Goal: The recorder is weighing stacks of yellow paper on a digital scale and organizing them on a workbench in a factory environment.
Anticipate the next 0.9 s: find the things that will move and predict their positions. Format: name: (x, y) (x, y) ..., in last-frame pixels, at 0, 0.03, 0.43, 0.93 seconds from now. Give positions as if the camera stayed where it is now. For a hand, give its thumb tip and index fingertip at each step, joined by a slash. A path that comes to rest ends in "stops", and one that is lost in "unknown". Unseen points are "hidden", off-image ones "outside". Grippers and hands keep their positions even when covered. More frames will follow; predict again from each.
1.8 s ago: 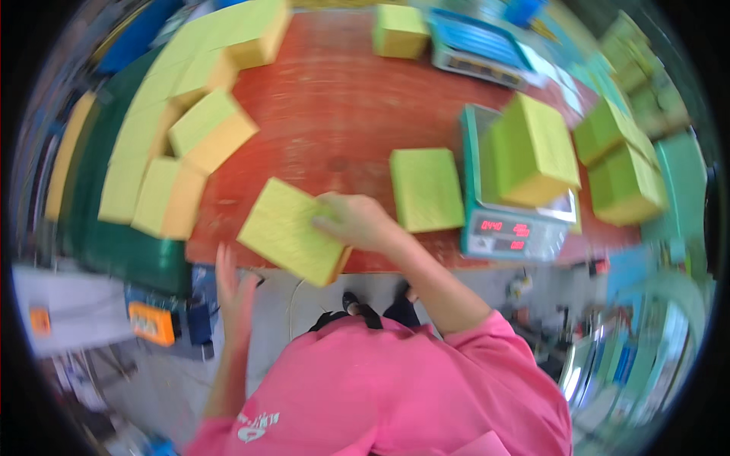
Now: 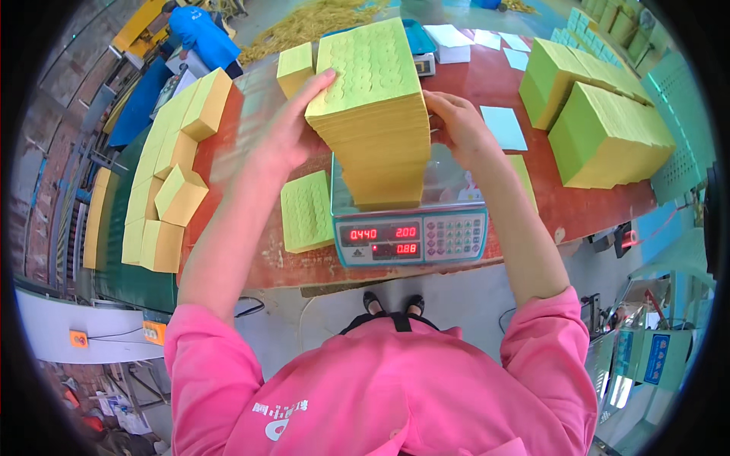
left hand: (330, 68)/(347, 77) (331, 69)/(348, 77) (331, 74)/(346, 86) (338, 114)/(356, 114)

